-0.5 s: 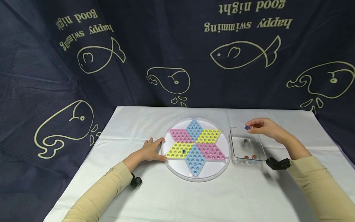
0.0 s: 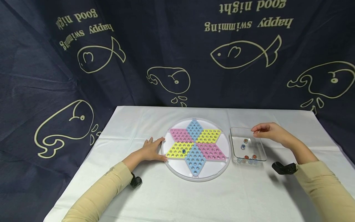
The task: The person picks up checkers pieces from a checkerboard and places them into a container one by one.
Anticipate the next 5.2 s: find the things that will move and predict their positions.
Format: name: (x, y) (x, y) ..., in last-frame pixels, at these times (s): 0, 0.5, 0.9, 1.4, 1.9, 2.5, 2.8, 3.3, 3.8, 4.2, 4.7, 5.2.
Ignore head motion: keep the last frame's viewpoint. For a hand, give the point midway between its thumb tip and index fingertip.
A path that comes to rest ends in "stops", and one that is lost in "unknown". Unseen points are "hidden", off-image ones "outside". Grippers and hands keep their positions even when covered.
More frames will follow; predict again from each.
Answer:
blue glass marble: (184, 151) (184, 151) (184, 151) (184, 151) (184, 151) (184, 151) (184, 151) (184, 151) (183, 151) (183, 151) (185, 147) (189, 140)
right hand: (257, 133) (253, 132) (236, 131) (213, 134) (202, 138) (193, 142) (189, 145) (186, 150) (186, 154) (186, 154) (188, 150) (192, 142)

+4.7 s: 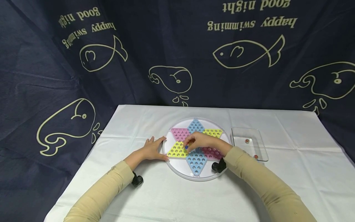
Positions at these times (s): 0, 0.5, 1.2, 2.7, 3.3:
blue glass marble: (186, 147) (191, 139) (209, 128) (251, 123) (259, 128)
right hand: (189, 150) (193, 142) (211, 130) (253, 125) (261, 129)

